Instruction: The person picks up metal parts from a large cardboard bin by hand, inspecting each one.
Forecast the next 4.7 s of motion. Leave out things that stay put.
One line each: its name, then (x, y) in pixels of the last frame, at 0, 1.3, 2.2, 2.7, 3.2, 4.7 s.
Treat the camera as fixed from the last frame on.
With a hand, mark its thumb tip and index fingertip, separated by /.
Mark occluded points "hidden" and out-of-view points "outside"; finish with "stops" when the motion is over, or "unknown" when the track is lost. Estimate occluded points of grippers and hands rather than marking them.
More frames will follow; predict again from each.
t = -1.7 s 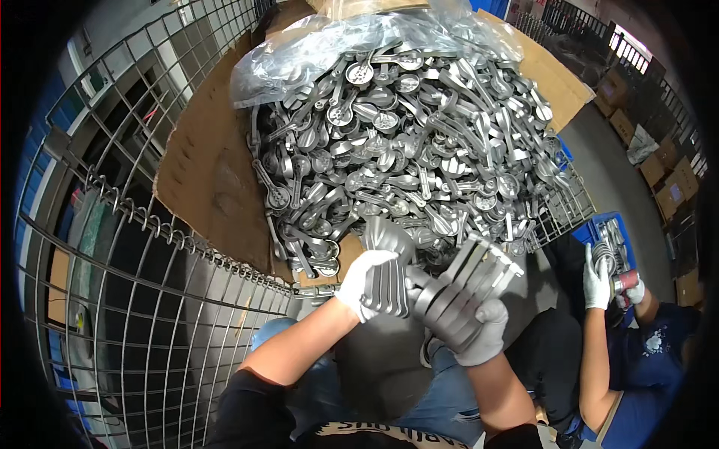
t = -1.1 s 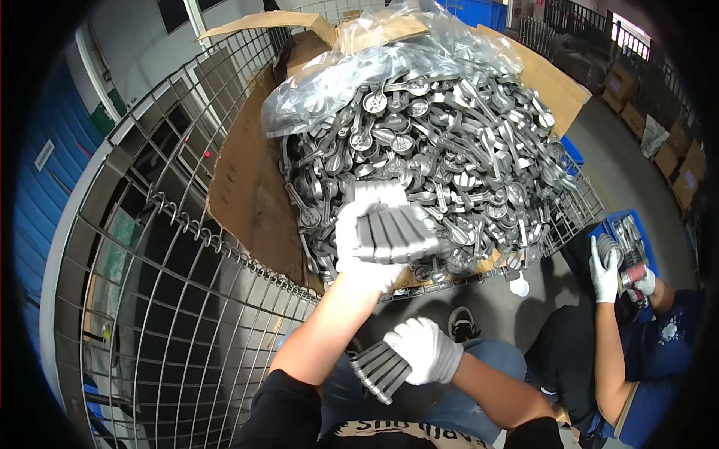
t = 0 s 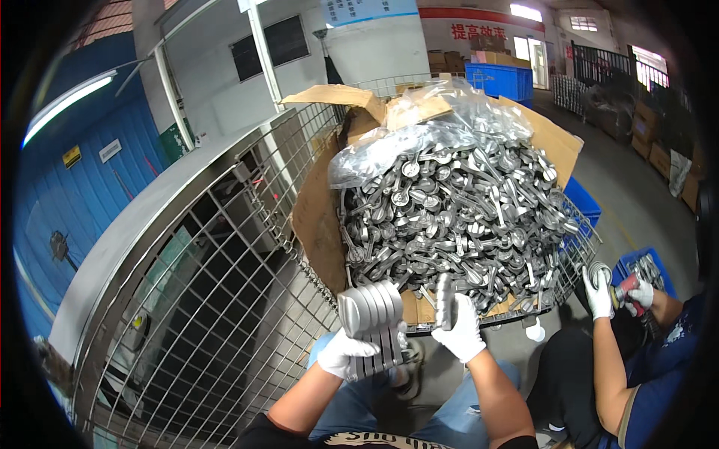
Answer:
stack of metal faucet handles: (372, 326) (380, 381) (375, 397) (370, 343) (405, 290) (411, 301)
stack of metal faucet handles: (445, 301) (449, 379) (415, 408) (464, 360) (460, 286) (472, 288)
left hand: (372, 353)/(393, 314) (367, 351)/(391, 350) (370, 401)/(391, 389) (361, 342)/(392, 341) (402, 285)/(409, 284) (407, 292)/(425, 295)
right hand: (433, 331)/(453, 300) (463, 386)/(434, 367) (413, 416)/(396, 399) (460, 361)/(449, 352) (457, 282)/(456, 277) (482, 290)/(457, 280)

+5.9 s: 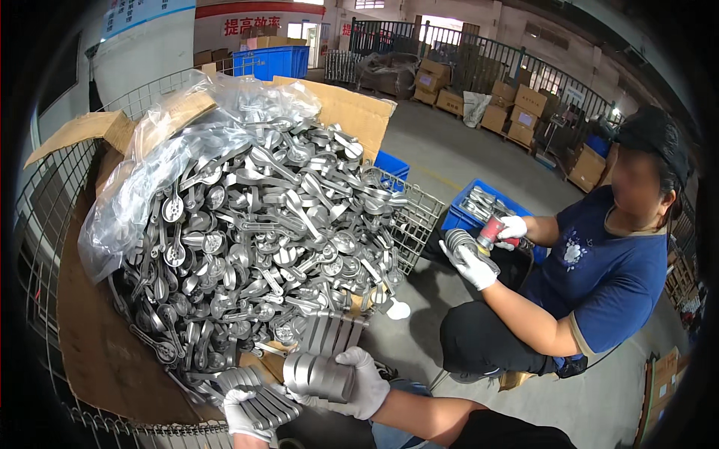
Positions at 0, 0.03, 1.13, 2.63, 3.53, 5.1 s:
stack of metal faucet handles: (257, 397) (258, 397) (259, 395) (249, 388) (261, 373) (296, 373)
stack of metal faucet handles: (324, 359) (323, 358) (325, 361) (353, 353) (344, 359) (347, 362)
left hand: (254, 394)/(249, 389) (255, 394)/(250, 389) (250, 394)/(250, 380) (236, 383)/(247, 374) (278, 382)/(260, 355) (335, 399)/(274, 354)
right hand: (339, 359)/(295, 357) (339, 359)/(294, 357) (339, 360)/(296, 360) (355, 364)/(348, 338) (357, 362)/(325, 352) (346, 361)/(329, 357)

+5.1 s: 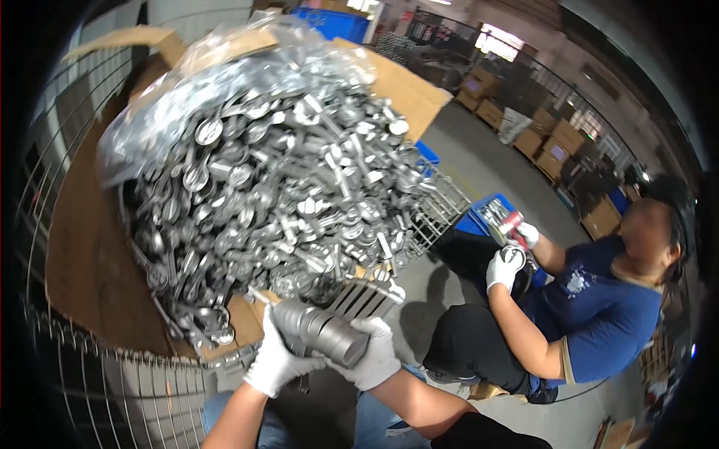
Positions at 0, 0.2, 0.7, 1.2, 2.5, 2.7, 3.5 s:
stack of metal faucet handles: (292, 326) (283, 332) (266, 336) stops
left hand: (325, 362)/(274, 301) (295, 350)/(274, 303) (256, 333)/(276, 318) (249, 333)/(268, 310) (255, 336)/(268, 317) (254, 337)/(267, 318) (261, 341)/(260, 333)
right hand: (351, 324)/(331, 317) (359, 315)/(327, 312) (359, 314)/(324, 311) (358, 315)/(324, 313) (356, 313)/(327, 313) (356, 313)/(327, 313) (374, 312)/(342, 312)

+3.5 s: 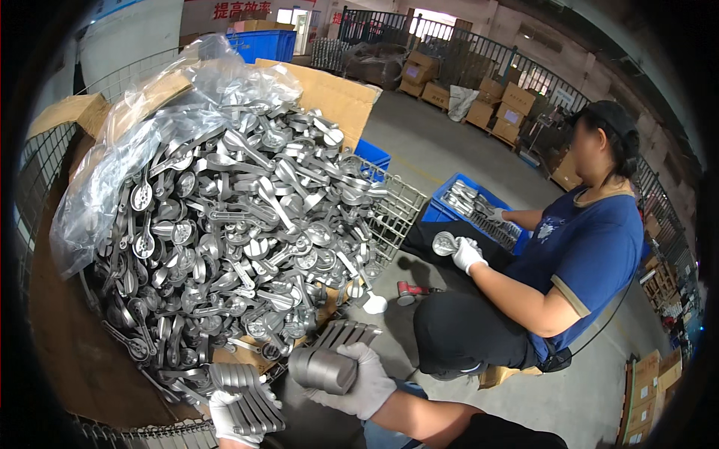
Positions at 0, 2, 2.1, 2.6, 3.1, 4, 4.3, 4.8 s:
stack of metal faucet handles: (245, 396) (182, 394) (183, 392) (216, 394) (263, 393) (244, 395) stops
stack of metal faucet handles: (330, 359) (322, 310) (329, 312) (352, 320) (357, 319) (394, 309) (402, 306) (401, 305)
left hand: (239, 399)/(238, 390) (199, 367)/(181, 382) (196, 366)/(181, 381) (224, 366)/(210, 374) (271, 378)/(269, 384) (228, 386)/(241, 379) (230, 385)/(242, 381) (242, 376)/(242, 381)
right hand: (342, 346)/(312, 351) (330, 292)/(308, 293) (341, 296)/(319, 297) (363, 308)/(334, 308) (365, 306)/(345, 308) (400, 299)/(388, 301) (406, 298)/(394, 299) (406, 295)/(393, 298)

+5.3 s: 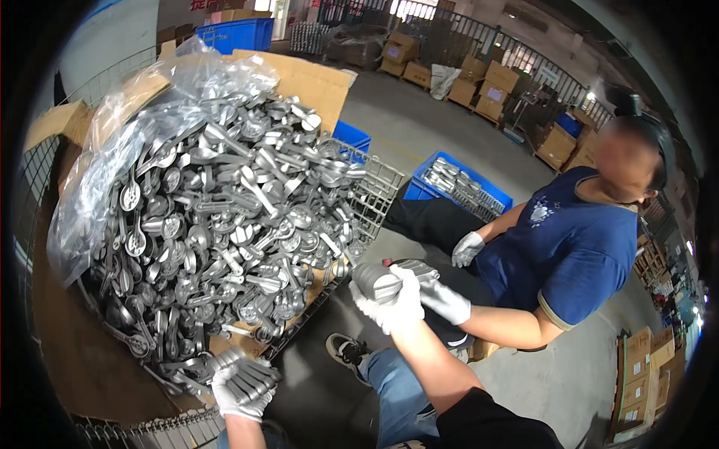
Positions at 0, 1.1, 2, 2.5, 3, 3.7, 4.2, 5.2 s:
stack of metal faucet handles: (244, 375) (237, 346) (255, 388) (243, 383) (240, 348) (337, 317) (333, 326) (360, 311)
small bunch of metal faucet handles: hidden hidden hidden hidden hidden (197, 383) (199, 390) (188, 370)
left hand: (229, 368)/(243, 359) (236, 353)/(255, 325) (273, 397)/(218, 355) (234, 390)/(239, 349) (270, 366)/(256, 337) (213, 386)/(204, 394) (215, 398)/(215, 394) (181, 373)/(176, 368)
right hand: (395, 269)/(382, 269) outside (273, 425)/(221, 365) (263, 423)/(263, 359) (271, 395)/(246, 365) (350, 351)/(328, 314) (342, 363)/(323, 324) (353, 321)/(354, 327)

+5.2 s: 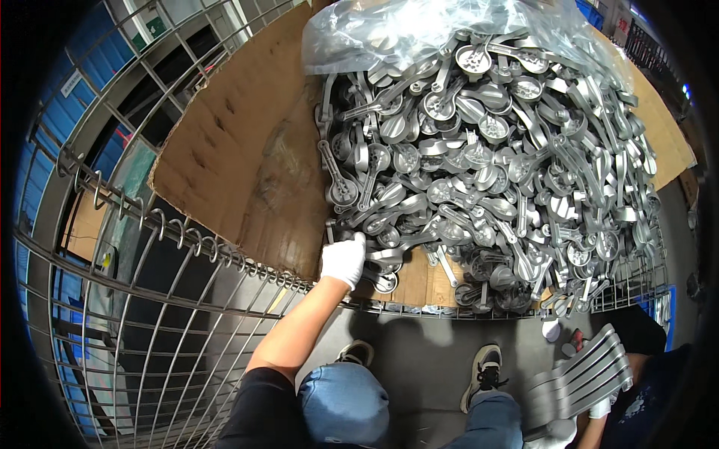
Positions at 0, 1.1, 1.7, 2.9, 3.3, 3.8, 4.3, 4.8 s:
stack of metal faucet handles: (575, 382) (580, 363) (580, 366) (559, 366) (545, 353) (523, 351) (512, 343) (512, 363)
small bunch of metal faucet handles: (365, 254) (482, 327) (487, 328) (354, 232) (339, 227) (332, 218) (384, 231) (380, 256)
left hand: (356, 250)/(356, 240) (486, 388)/(486, 367) (488, 394)/(494, 355) (361, 255)/(354, 246) (362, 239)/(353, 238) (355, 233)/(338, 222) (360, 247)/(363, 237) (408, 324)/(399, 301)
right hand: (561, 382)/(557, 388) (590, 392)/(576, 328) (561, 412)/(549, 316) (572, 404)/(541, 326) (560, 391)/(517, 320) (546, 386)/(492, 329) (529, 378)/(479, 321) (547, 408)/(501, 331)

